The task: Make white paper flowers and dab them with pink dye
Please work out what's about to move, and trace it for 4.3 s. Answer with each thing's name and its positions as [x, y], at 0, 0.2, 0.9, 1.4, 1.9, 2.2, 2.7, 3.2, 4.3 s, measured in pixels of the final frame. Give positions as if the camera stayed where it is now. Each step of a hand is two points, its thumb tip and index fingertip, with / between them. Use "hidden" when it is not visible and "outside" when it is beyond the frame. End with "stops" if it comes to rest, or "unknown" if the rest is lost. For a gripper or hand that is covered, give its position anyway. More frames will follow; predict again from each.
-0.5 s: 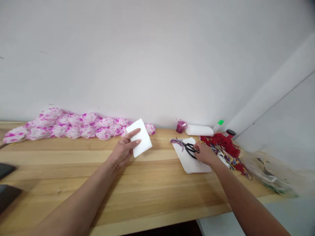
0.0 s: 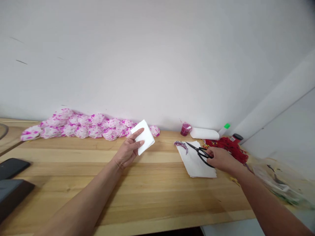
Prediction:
black scissors: [201, 153] [205, 156] [166, 177] [165, 173] [167, 165] [167, 165] [167, 169] [169, 164] [166, 170]
white tissue paper piece: [143, 137] [144, 137] [144, 137] [145, 137] [146, 138] [146, 139] [146, 139] [150, 142] [148, 144]
left hand: [145, 141]/[143, 129] [146, 142]/[144, 129] [146, 142]/[144, 129] [147, 143]/[143, 128] [148, 144]/[144, 128] [148, 144]/[144, 128] [148, 144]/[145, 128] [150, 147]/[148, 131] [148, 144]/[146, 134]
right hand: [209, 160]/[209, 159] [208, 161]/[211, 162] [173, 171]/[155, 190] [167, 164]/[151, 182] [171, 156]/[151, 175] [173, 156]/[153, 177] [167, 160]/[153, 182] [170, 156]/[154, 178] [166, 162]/[153, 185]

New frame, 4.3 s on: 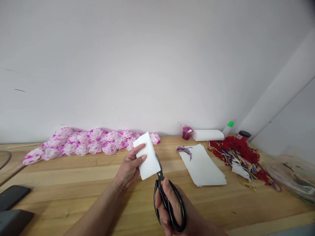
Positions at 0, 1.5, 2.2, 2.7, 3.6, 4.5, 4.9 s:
black scissors: [164, 188] [166, 187] [166, 182] [166, 186] [167, 182] [169, 179] [170, 180]
white tissue paper piece: [147, 156] [150, 162] [151, 164] [151, 168] [153, 172] [155, 177] [155, 177]
left hand: [146, 156]/[144, 145] [151, 162]/[150, 149] [153, 163]/[152, 151] [152, 162]/[150, 154] [155, 165]/[153, 154] [158, 169]/[157, 159] [158, 170]/[158, 159]
right hand: [166, 175]/[154, 203] [167, 171]/[152, 201] [165, 170]/[156, 197] [165, 175]/[156, 200] [165, 170]/[161, 201] [167, 166]/[161, 199] [167, 169]/[162, 196]

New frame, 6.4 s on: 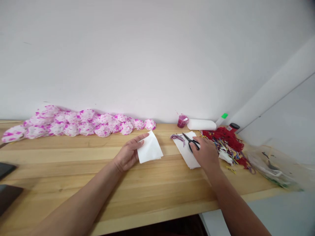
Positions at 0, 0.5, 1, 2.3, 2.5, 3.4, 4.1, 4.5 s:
black scissors: [192, 142] [197, 147] stops
white tissue paper piece: [150, 148] [152, 162] [155, 160] [154, 171] [158, 182] [155, 192] [154, 195] [153, 196]
white tissue paper piece: hidden [149, 147] [173, 135] [189, 148] stops
left hand: [145, 142]/[148, 134] [147, 139]/[152, 139] [153, 154]/[150, 136] [151, 162]/[150, 146] [141, 171]/[144, 157] [143, 227]/[150, 219] [142, 228]/[147, 226] [142, 228]/[143, 229]
right hand: [191, 143]/[192, 138] [163, 151]/[160, 150] [184, 135]/[185, 134] [192, 169]/[188, 165] [175, 193]/[170, 192] [167, 221]/[164, 219] [167, 223]/[166, 224] [167, 221]/[169, 224]

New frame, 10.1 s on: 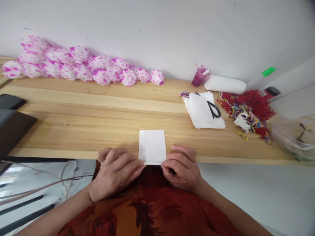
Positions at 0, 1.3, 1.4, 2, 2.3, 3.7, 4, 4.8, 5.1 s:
right hand: [166, 162]/[165, 166] [162, 163]/[166, 165] [162, 162]/[166, 165] [163, 163]/[162, 162] [163, 163]/[162, 162] [163, 163]/[161, 162] [164, 163]/[161, 160] [162, 163]/[163, 165] [163, 163]/[163, 166]

